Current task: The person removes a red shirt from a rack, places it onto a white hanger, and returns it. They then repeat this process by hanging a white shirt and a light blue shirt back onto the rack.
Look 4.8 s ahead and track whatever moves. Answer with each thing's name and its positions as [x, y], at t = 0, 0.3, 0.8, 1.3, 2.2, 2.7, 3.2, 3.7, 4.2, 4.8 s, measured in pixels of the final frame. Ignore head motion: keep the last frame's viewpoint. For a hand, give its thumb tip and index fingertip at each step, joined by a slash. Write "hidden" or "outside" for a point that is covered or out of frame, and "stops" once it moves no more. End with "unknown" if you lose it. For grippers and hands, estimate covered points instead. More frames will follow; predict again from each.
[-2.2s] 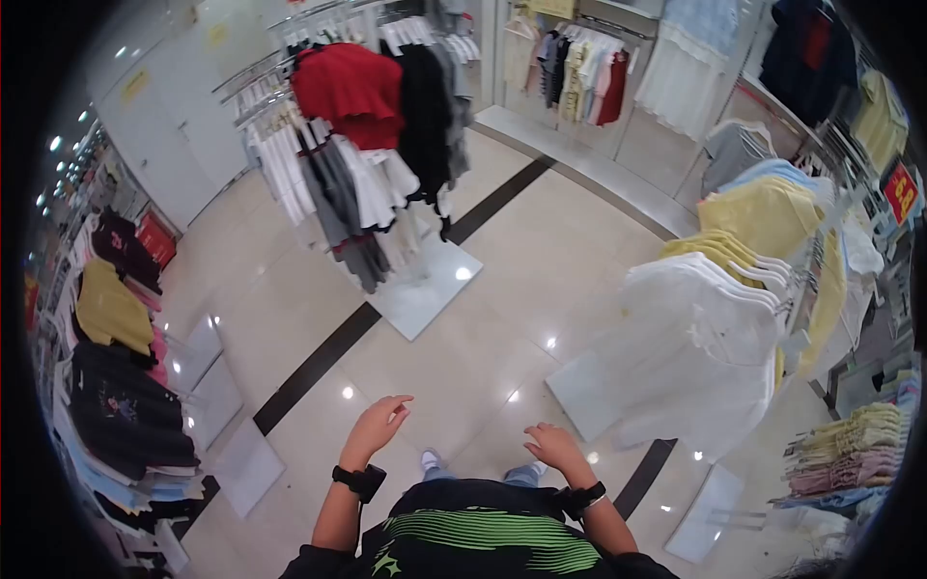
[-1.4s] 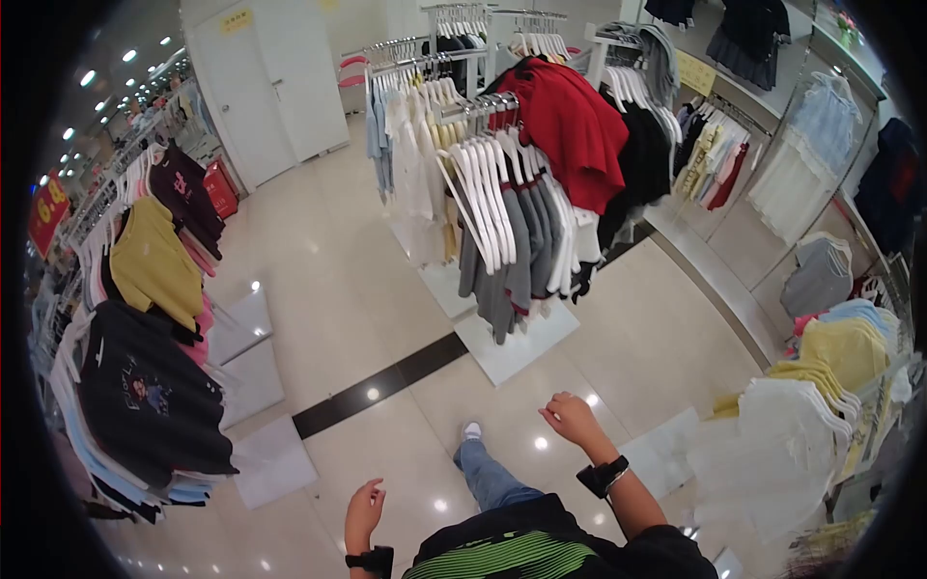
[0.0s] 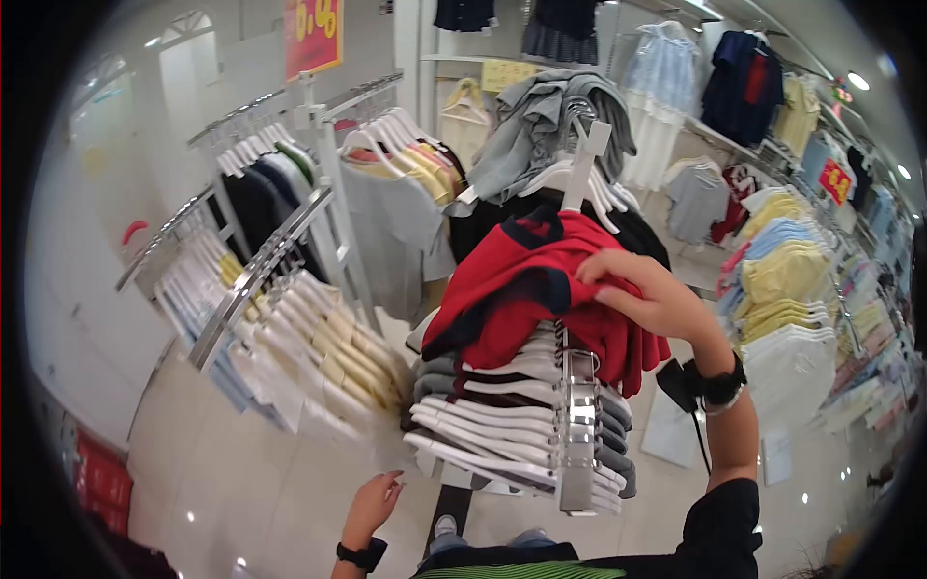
red shirt with navy trim: [536, 282] [540, 284] [545, 249] [678, 230] [685, 559] [632, 560] outside [589, 574] [544, 565] [458, 551]
left hand: [400, 489]/[401, 475] [413, 466]/[420, 452] [419, 434]/[431, 413] [441, 428]/[450, 398] outside/[583, 555] [534, 576]/[520, 547] outside/[503, 569] outside outside/[520, 572] [476, 570]/[490, 561]
right hand: [603, 286]/[591, 273] [593, 244]/[595, 205] [575, 120]/[575, 138] [811, 73]/[794, 55] [830, 520]/[824, 480] outside outside/[705, 578] outside outside/[660, 575] outside

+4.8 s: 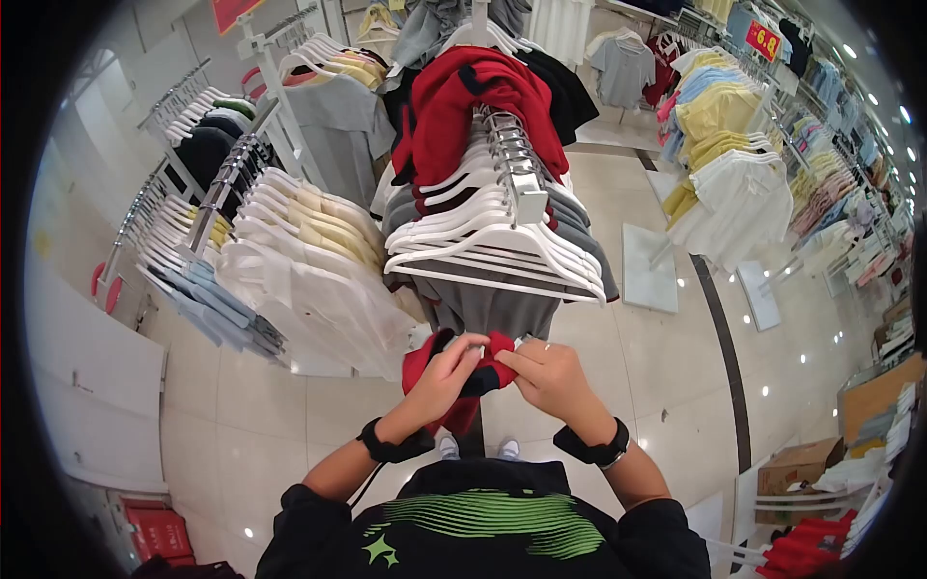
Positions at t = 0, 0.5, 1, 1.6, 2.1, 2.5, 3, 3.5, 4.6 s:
red shirt with navy trim: [466, 379] [465, 395] [470, 388] [450, 385] [381, 388] [364, 388] [427, 365] [402, 370] [362, 394]
white hanger with metal hook: [497, 256] [497, 256] [497, 256] [497, 256] [496, 262] [499, 325] [513, 368] [495, 387] [375, 378]
left hand: [480, 354]/[491, 348] [419, 412]/[426, 406] [408, 393]/[405, 386] [354, 367]/[356, 362] [353, 370]/[359, 372] [326, 358]/[329, 360] [372, 340]/[374, 334] [470, 369]/[477, 358] [295, 367]/[288, 350]
right hand: [515, 372]/[501, 357] [540, 375]/[521, 361] [553, 382]/[538, 365] [561, 383]/[546, 369] [543, 260]/[548, 247] [569, 319]/[574, 313] [584, 361]/[598, 362] [489, 391]/[497, 381] [499, 425]/[508, 416]

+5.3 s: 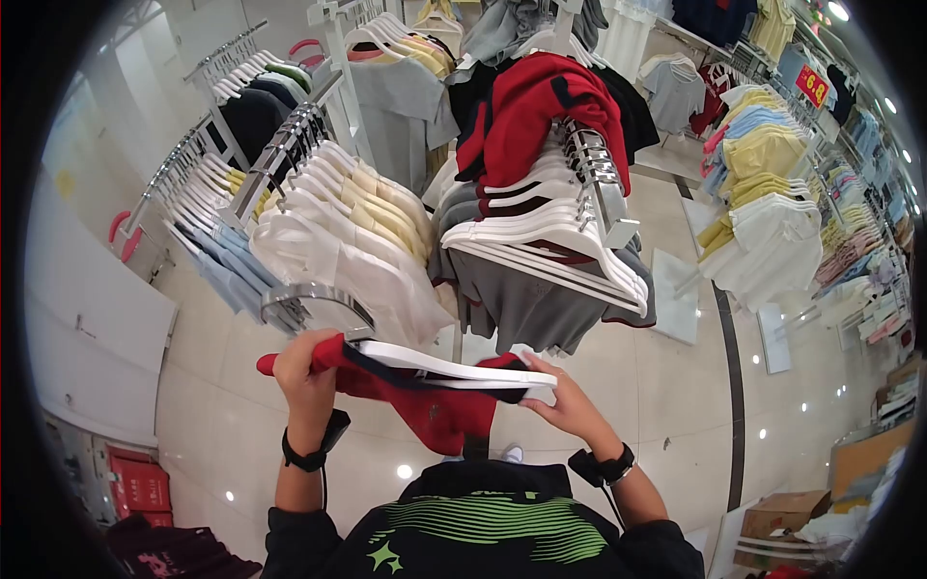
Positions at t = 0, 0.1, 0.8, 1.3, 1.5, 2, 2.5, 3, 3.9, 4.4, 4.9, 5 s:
red shirt with navy trim: [420, 398] [417, 396] [406, 392] [414, 385] [422, 379] [496, 407] [463, 404] [497, 379] [658, 355] [637, 314] [607, 299] [598, 306]
white hanger with metal hook: [427, 366] [431, 368] [420, 369] [423, 360] [457, 386] [496, 381] [477, 375] [513, 389] [669, 331] [636, 280] [581, 242] [580, 247]
white hanger with metal hook: [553, 253] [553, 253] [553, 253] [553, 253] [553, 253] [553, 253] [553, 253] [553, 253] [563, 304] [582, 303] stops
left hand: [334, 350]/[334, 334] [349, 353]/[348, 339] [329, 363]/[329, 344] [344, 361]/[341, 340] [384, 383]/[394, 362] [442, 405]/[437, 371] [431, 375]/[432, 365] [478, 373]/[482, 363] [525, 270]/[517, 237] [534, 298]/[545, 278] [546, 285]/[560, 236] [546, 283]/[558, 230]
right hand: [520, 405]/[528, 356] [515, 398]/[514, 386] [544, 372]/[534, 355] [517, 376]/[510, 342] [508, 383]/[504, 362] [537, 400]/[544, 386] [536, 413]/[554, 362] [558, 412]/[565, 392] [699, 345]/[704, 346] [673, 287]/[677, 284] [617, 256]/[619, 250] [606, 257]/[610, 249]

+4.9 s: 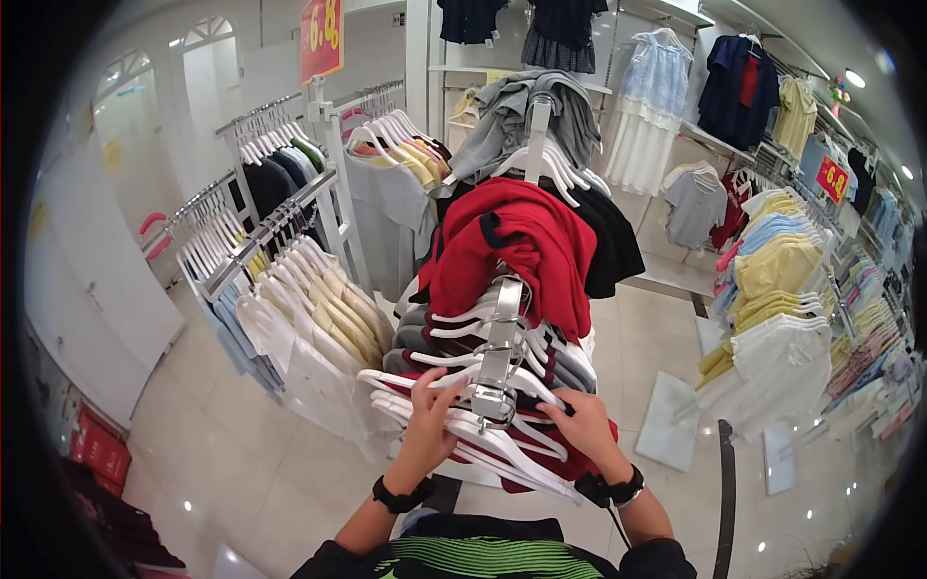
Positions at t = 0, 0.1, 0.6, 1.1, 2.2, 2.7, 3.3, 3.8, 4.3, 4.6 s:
red shirt with navy trim: [543, 441] [531, 447] [483, 408] [428, 414] stops
red shirt with navy trim: [510, 243] [510, 243] [510, 243] [510, 243] [507, 225] [507, 223] [718, 232] outside [541, 520] [545, 487]
white hanger with metal hook: [514, 384] [514, 388] [498, 358] [468, 384] stops
white hanger with metal hook: [478, 449] [476, 446] [487, 442] [464, 446] [459, 430] stops
left hand: [452, 424]/[466, 383] [450, 423]/[463, 377] [446, 428]/[466, 382] [402, 435]/[408, 405] [311, 434]/[314, 423] [348, 431]/[342, 409] [364, 431]/[369, 408] [402, 487]/[417, 479] [459, 540]/[474, 510] [397, 459]/[407, 452]
right hand: [538, 407]/[548, 399] [529, 405]/[540, 396] [534, 388]/[544, 382] [578, 370]/[585, 347] [541, 109]/[539, 112] [593, 98]/[580, 100] unknown

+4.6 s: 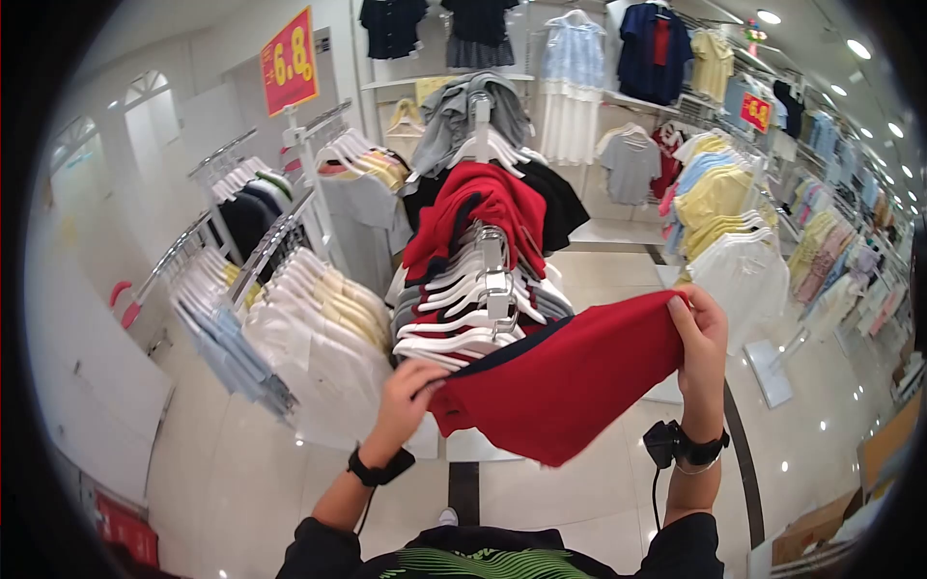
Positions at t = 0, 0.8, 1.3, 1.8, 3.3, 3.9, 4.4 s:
red shirt with navy trim: [558, 376] [447, 472] [476, 480] [453, 479] [447, 446] [396, 469] [396, 447]
white hanger with metal hook: [456, 352] [456, 352] [456, 352] [456, 352] [502, 472] [495, 458] [478, 464]
left hand: [437, 383]/[444, 371] [442, 427]/[462, 414] [451, 468]/[463, 455] [377, 457]/[385, 451] [403, 422]/[412, 410] [397, 418]/[401, 411] [443, 457]/[446, 436]
right hand: [672, 298]/[662, 297] [449, 427]/[444, 413] [479, 468]/[470, 454] [517, 466]/[520, 449] [521, 486]/[526, 484] [518, 474]/[521, 470] [462, 468]/[469, 466]

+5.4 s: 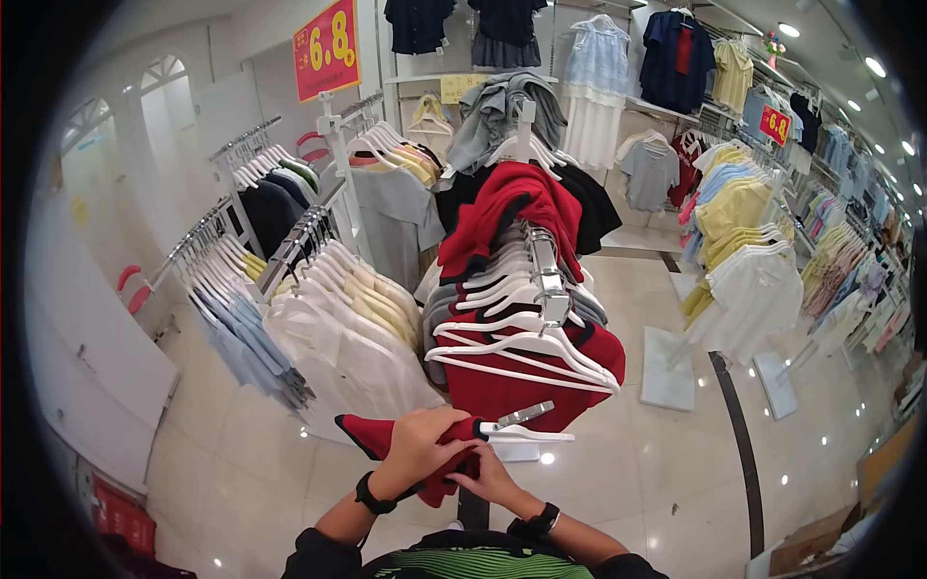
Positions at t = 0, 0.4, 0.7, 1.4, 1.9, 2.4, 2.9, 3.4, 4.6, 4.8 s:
red shirt with navy trim: [413, 449] [420, 446] [427, 442] [451, 445] [463, 451] [494, 465] [493, 461] [472, 462] [505, 468] [549, 474]
white hanger with metal hook: [500, 433] [478, 412] [466, 401] [448, 425] [471, 432] [516, 446] [487, 433] [481, 425] [523, 436] [586, 445]
left hand: [474, 444]/[464, 419] [448, 423]/[430, 398] [438, 409]/[420, 386] [404, 432]/[390, 408] [451, 449]/[434, 427] [456, 457]/[454, 438] [439, 443]/[433, 433] [436, 430]/[422, 422] [466, 436]/[460, 428] [491, 428]/[494, 385]
right hand: [449, 477]/[464, 445] [464, 465]/[477, 462] [477, 491]/[493, 487] [549, 450]/[556, 439] [506, 446]/[528, 433] [539, 447]/[547, 441] [534, 450]/[551, 435] [566, 459]/[573, 445] [587, 465]/[596, 457] [637, 477]/[644, 470]

